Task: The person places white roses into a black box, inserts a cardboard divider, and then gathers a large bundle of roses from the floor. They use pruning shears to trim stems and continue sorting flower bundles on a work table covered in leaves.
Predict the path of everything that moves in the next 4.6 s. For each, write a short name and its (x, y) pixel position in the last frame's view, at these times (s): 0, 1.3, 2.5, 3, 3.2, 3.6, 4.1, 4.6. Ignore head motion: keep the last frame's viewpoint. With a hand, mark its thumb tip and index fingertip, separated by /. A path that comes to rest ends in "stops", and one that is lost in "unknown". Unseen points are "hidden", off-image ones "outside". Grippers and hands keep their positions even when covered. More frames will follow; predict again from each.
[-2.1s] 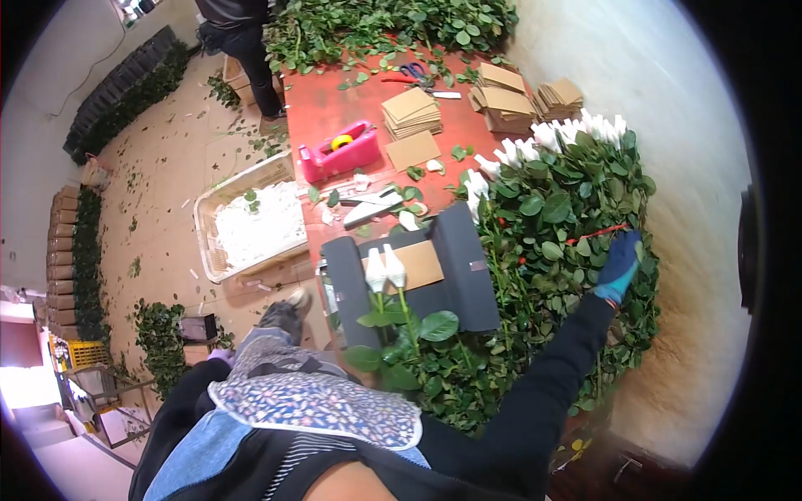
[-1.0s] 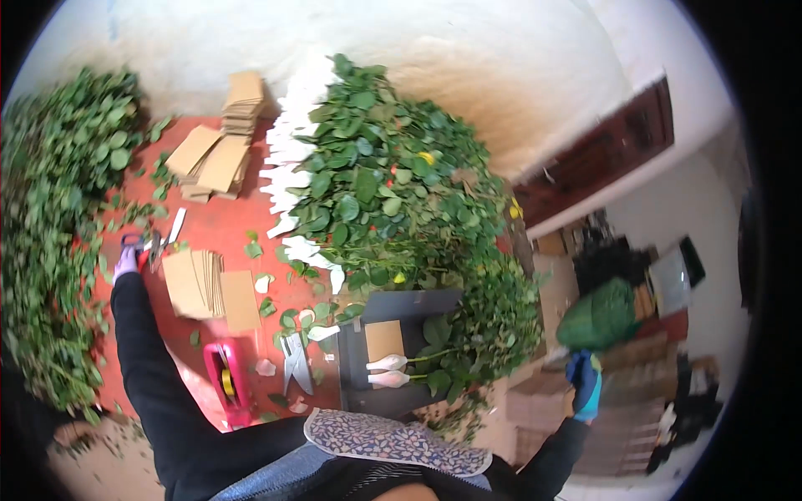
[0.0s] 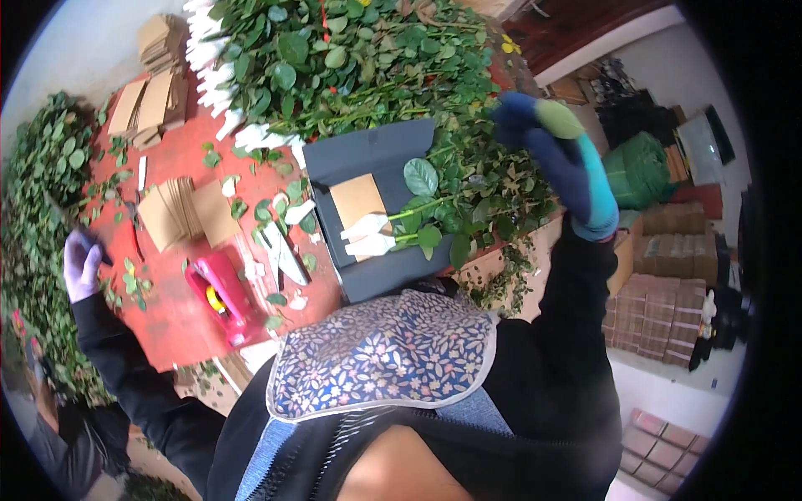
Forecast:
blue-handled scissors: (78, 229) (352, 48) (159, 124) (173, 402) (170, 374) (147, 345) (165, 332) (165, 332)
red plastic strap: (325, 23) (325, 23) outside outside (524, 2) (620, 310) (620, 320) (693, 275)
white rose with leafy stem: hidden hidden hidden hidden outside (593, 287) (534, 363) (609, 279)
left hand: (94, 249)/(85, 233) (259, 233)/(257, 222) (165, 223)/(179, 214) (152, 396)/(160, 392) (157, 362)/(167, 361) (178, 362)/(187, 366) (146, 327)/(149, 336) (177, 271)/(172, 268)
right hand: (530, 136)/(516, 102) (364, 63)/(375, 67) outside outside (625, 79)/(631, 80) (631, 298)/(631, 299) (690, 290)/(683, 282) unknown

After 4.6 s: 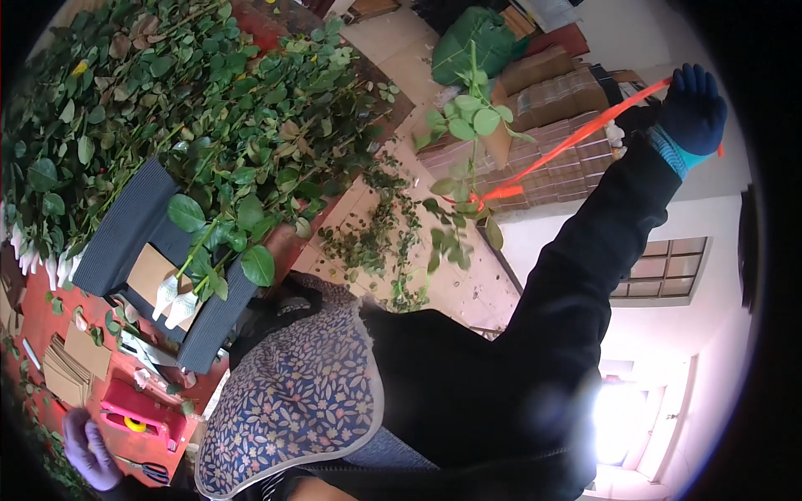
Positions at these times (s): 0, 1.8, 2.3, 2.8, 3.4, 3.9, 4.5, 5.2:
red plastic strap: (583, 133) (488, 207) (419, 325) hidden hidden hidden hidden hidden
white rose with leafy stem: (469, 175) (356, 186) (351, 167) (312, 169) (93, 174) (124, 144) (109, 153) (109, 153)
left hand: (89, 439)/(86, 436) (369, 188)/(362, 187) (353, 138)/(357, 141) (303, 165)/(310, 135) (87, 345)/(92, 305) (132, 370)/(131, 362) (160, 319)/(144, 291) (156, 318)/(152, 304)

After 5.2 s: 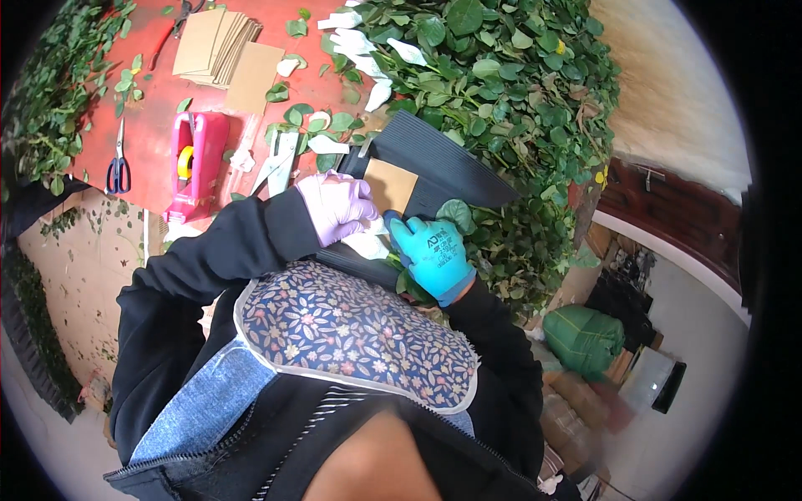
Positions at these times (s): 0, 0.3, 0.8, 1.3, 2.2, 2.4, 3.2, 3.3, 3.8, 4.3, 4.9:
white rose with leafy stem: (441, 256) (451, 248) (474, 251) (477, 245) (507, 114) (495, 105) (474, 127) (470, 128) (484, 114) stops
white rose with long leafy stem: hidden hidden hidden hidden hidden hidden hidden hidden (521, 24) (492, 35) (618, 98)
left hand: (359, 225)/(372, 218) (369, 213)/(381, 207) (369, 247)/(373, 245) (359, 245)/(366, 241) (375, 250)/(371, 246) (378, 246)/(373, 245) (376, 261)/(381, 255) (381, 263)/(388, 256) (368, 261)/(374, 252) (377, 266)/(379, 257) (385, 260)/(386, 257)
right hand: (403, 245)/(392, 215) (410, 231)/(405, 216) (435, 222)/(428, 221) (447, 231)/(439, 215) (457, 78)/(457, 71) (436, 82)/(431, 72) (449, 115)/(450, 106) (450, 114)/(450, 108) (514, 24)/(516, 7) (484, 44)/(481, 27) (650, 94)/(644, 67)

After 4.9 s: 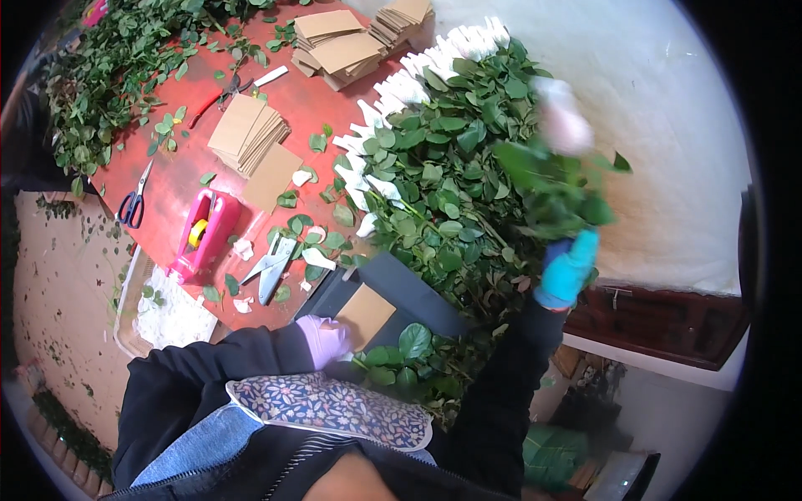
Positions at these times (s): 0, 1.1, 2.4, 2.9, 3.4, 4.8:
red-handled pruning shears: (217, 99) (217, 99) (217, 99) (198, 99) (380, 116) (603, 353)
white rose with long leafy stem: (560, 232) (596, 207) (689, 229) (560, 130) (512, 161) (512, 161)
left hand: (343, 354)/(345, 351) (344, 355)/(338, 350) (218, 117)/(214, 110) (172, 103)/(169, 100) (244, 86)/(256, 82) (553, 280)/(562, 284)
right hand: (587, 225)/(587, 201) (599, 213)/(605, 201) (685, 247)/(682, 229) (593, 153)/(598, 144) (532, 189)/(547, 169) (551, 319)/(563, 289)

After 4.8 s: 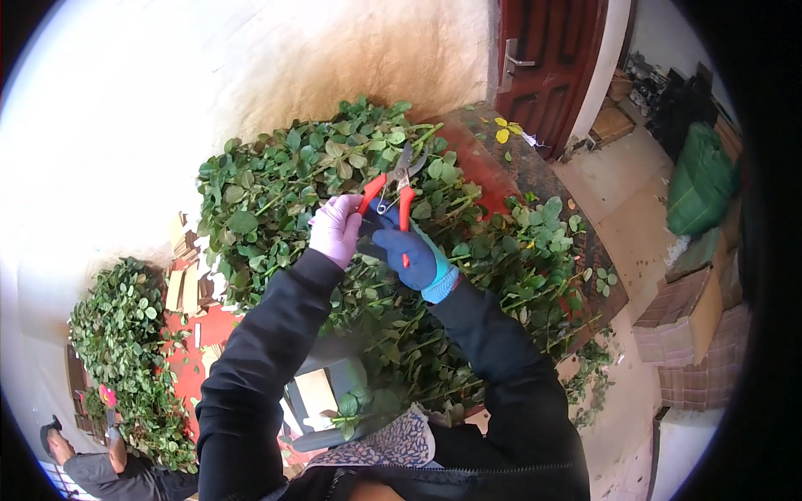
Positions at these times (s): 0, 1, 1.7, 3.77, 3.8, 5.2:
red-handled pruning shears: (393, 190) (388, 180) (375, 194) (437, 159) (438, 158) (297, 244)
white rose with long leafy stem: (307, 182) (307, 182) (307, 182) (323, 180) (323, 179) (315, 191)
left hand: (355, 214)/(362, 202) (395, 215)/(386, 190) (395, 213)/(380, 187) (302, 196)/(319, 180) (302, 196)/(319, 179) (305, 271)/(305, 245)
right hand: (379, 236)/(363, 205) (377, 229)/(365, 205) (386, 238)/(401, 198) (444, 164)/(427, 175) (446, 165)/(429, 174) (335, 290)/(331, 281)

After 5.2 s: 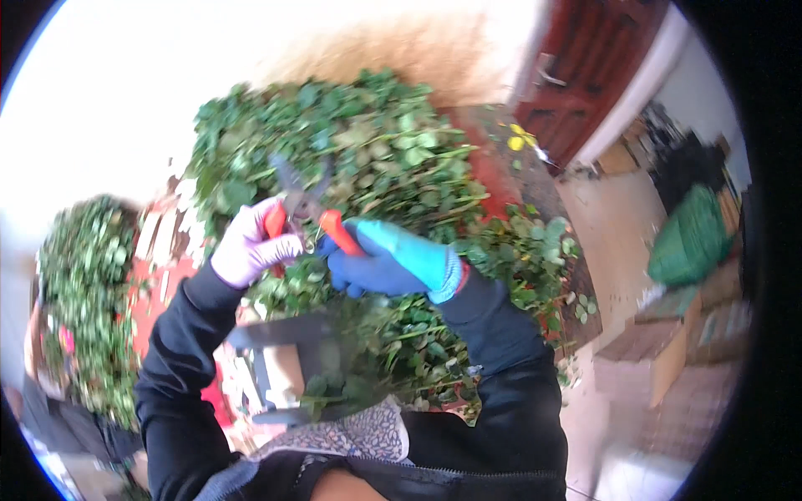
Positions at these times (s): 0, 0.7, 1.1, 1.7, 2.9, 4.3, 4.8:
red-handled pruning shears: (305, 213) (134, 395) (166, 381) (149, 378) stops
white rose with long leafy stem: (332, 157) (249, 180) (265, 170) (310, 358) (305, 385) stops
white rose with leafy stem: hidden hidden hidden (233, 259) (277, 228) (367, 351) (352, 363)
left hand: (304, 243)/(306, 213) (137, 399)/(134, 399) (175, 387)/(167, 386) (281, 408)/(288, 394) (299, 400)/(300, 386) (290, 400)/(291, 382) (289, 397)/(295, 384)
right hand: (334, 270)/(328, 258) (278, 165)/(267, 149) (298, 154)/(292, 149) (398, 343)/(369, 325) (296, 230)/(289, 221) (418, 346)/(403, 343) (398, 361)/(392, 351)

